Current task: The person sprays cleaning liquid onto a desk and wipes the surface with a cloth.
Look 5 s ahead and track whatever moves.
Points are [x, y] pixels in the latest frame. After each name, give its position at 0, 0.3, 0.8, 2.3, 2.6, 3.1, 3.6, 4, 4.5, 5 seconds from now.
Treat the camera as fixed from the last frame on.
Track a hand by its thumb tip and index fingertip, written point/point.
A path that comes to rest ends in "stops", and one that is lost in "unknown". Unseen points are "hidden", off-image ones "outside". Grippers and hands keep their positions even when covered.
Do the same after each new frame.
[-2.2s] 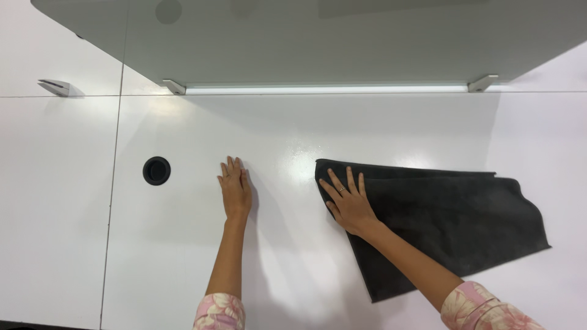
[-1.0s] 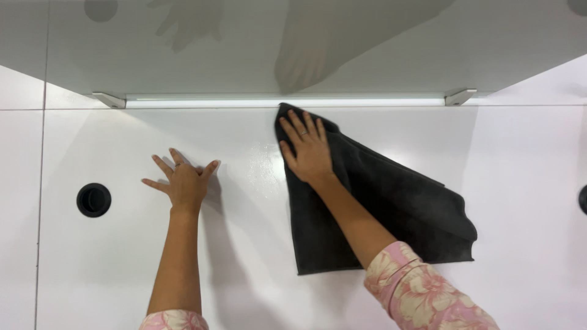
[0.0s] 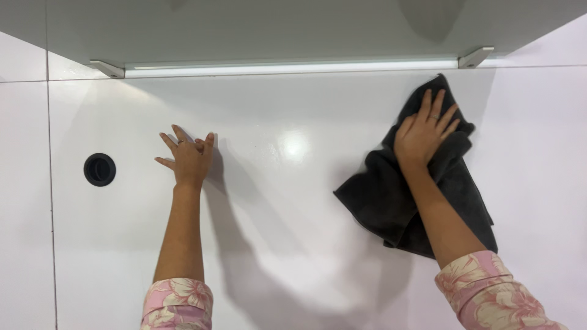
dark gray cleaning cloth: [420, 179] [403, 194] [368, 211] [461, 192] [421, 215] [382, 209] [371, 200] [385, 229] [403, 225] [461, 210]
left hand: [214, 137]/[209, 162] [217, 131]/[184, 131] [236, 130]/[232, 150] [196, 209]/[178, 198] [205, 209]/[188, 193] [235, 204]/[208, 190] [243, 204]/[218, 190] [239, 202]/[214, 190] [238, 202]/[219, 189] [233, 201]/[216, 188]
right hand: [413, 117]/[429, 92] [336, 147]/[348, 120] [266, 185]/[268, 160] [393, 176]/[399, 156] [328, 221]/[328, 197] [285, 177]/[280, 153] [276, 164]/[273, 143] [273, 242]/[270, 217] [290, 243]/[289, 218] [388, 210]/[396, 187]

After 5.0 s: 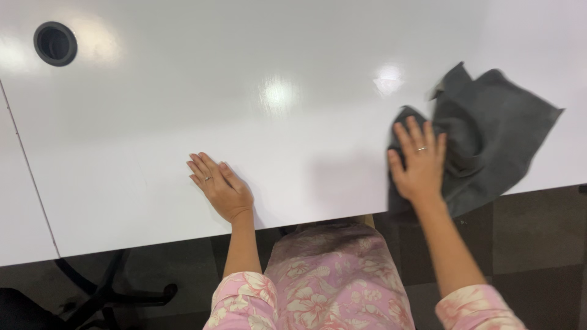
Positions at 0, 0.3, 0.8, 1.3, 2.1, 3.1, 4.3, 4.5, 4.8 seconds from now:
dark gray cleaning cloth: [468, 142] [489, 131] [408, 159] [361, 155] [369, 166] [389, 155] [397, 174] [396, 177] [411, 192]
right hand: [388, 152]/[397, 125] [417, 137]/[428, 114] [296, 191]/[297, 164] [256, 127]/[250, 103] [275, 168]/[268, 144] [318, 116]/[319, 88] [302, 200]/[300, 175] [304, 208]/[300, 182] [347, 201]/[344, 174]

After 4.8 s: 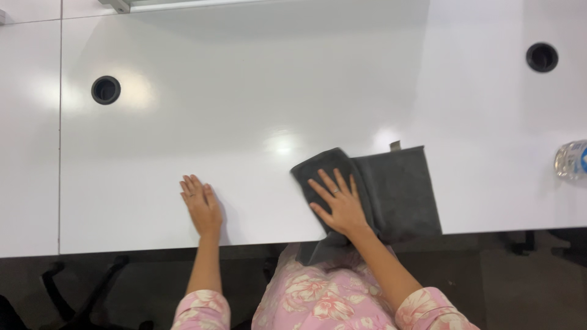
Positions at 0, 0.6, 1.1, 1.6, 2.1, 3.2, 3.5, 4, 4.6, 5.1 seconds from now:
dark gray cleaning cloth: [369, 200] [424, 197] [430, 195] [376, 182] [338, 167] [407, 148] [412, 143] [419, 98] [412, 80] [410, 75]
left hand: [206, 186]/[191, 175] [243, 185]/[221, 176] [219, 151]/[205, 140] [201, 131]/[186, 122] [213, 132]/[197, 124] [281, 92]/[265, 76] [315, 98]/[299, 83] [313, 96]/[297, 81] [303, 96]/[290, 81] [302, 94]/[289, 79]
right hand: [312, 206]/[311, 181] [384, 183]/[385, 158] [361, 178]/[364, 153] [288, 194]/[274, 178] [255, 155]/[247, 135] [376, 118]/[380, 95] [377, 105]/[381, 81] [378, 53]/[382, 27] [368, 31]/[374, 3] [367, 25]/outside

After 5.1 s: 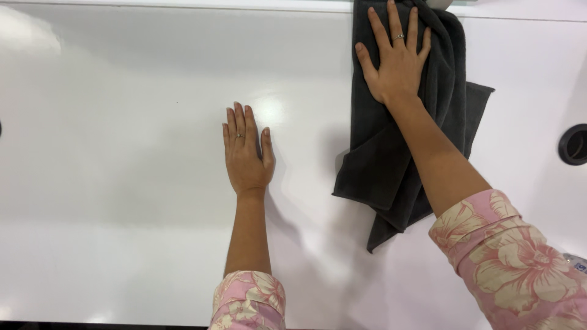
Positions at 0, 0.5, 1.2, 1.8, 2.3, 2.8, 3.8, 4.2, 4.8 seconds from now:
dark gray cleaning cloth: [409, 119] [412, 127] [410, 221] [416, 279] [416, 283] [415, 247] [401, 201] [435, 194] outside
left hand: [264, 128]/[247, 106] [261, 126]/[242, 104] [256, 118]/[236, 96] [254, 115]/[232, 92] [255, 112]/[233, 89] [257, 114]/[235, 90] [255, 112]/[237, 90] [309, 107]/[291, 90] unknown
right hand: [359, 46]/[371, 12] [357, 87]/[369, 55] [352, 207]/[360, 176] [360, 276]/[365, 247] [363, 286]/[367, 257] [358, 216]/[360, 186] [383, 202]/[398, 171] [476, 185]/[461, 160] outside

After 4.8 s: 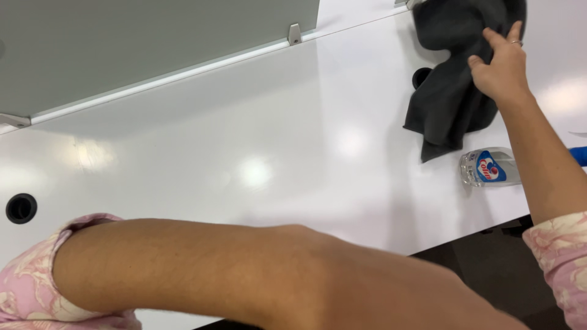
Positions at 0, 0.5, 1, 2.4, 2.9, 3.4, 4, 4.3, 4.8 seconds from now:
dark gray cleaning cloth: [460, 73] [364, 91] stops
clear spray bottle with blue trigger head: [514, 167] [514, 167] [514, 167] [431, 178] [372, 191] [337, 183] [332, 162] [347, 168] [337, 216]
left hand: outside outside outside [363, 144]/[358, 123] [214, 160]/[200, 147] [206, 174]/[194, 161] [206, 173]/[193, 159] [204, 174]/[192, 161] [202, 177]/[188, 163]
right hand: [472, 60]/[486, 33] [501, 100]/[513, 74] [585, 135]/outside [410, 162]/[416, 144] [313, 168]/[319, 152] [261, 150]/[266, 135] [256, 126]/[262, 120] [270, 134]/[276, 128] [260, 188]/[265, 179]

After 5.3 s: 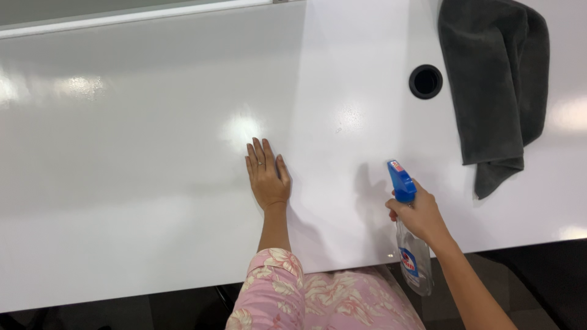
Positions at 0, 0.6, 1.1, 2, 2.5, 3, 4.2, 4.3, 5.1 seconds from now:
dark gray cleaning cloth: [495, 84] [495, 84] [495, 84] [495, 84] [495, 84] [495, 84] [495, 84] [495, 84] [513, 119]
clear spray bottle with blue trigger head: [409, 231] [403, 272] [433, 298] [566, 212] outside outside outside outside hidden
left hand: [277, 156]/[263, 139] [276, 155]/[262, 137] [278, 152]/[263, 136] [283, 152]/[259, 142] [290, 134]/[266, 129] [291, 145]/[268, 136] [289, 121]/[273, 114] [283, 119]/[268, 111] [270, 110]/[242, 90]
right hand: [390, 203]/[395, 197] [374, 246]/[377, 232] [404, 259]/[408, 258] [539, 188]/[534, 168] outside outside [477, 141]/[475, 124] [463, 117]/[461, 103] [447, 102]/[443, 96]

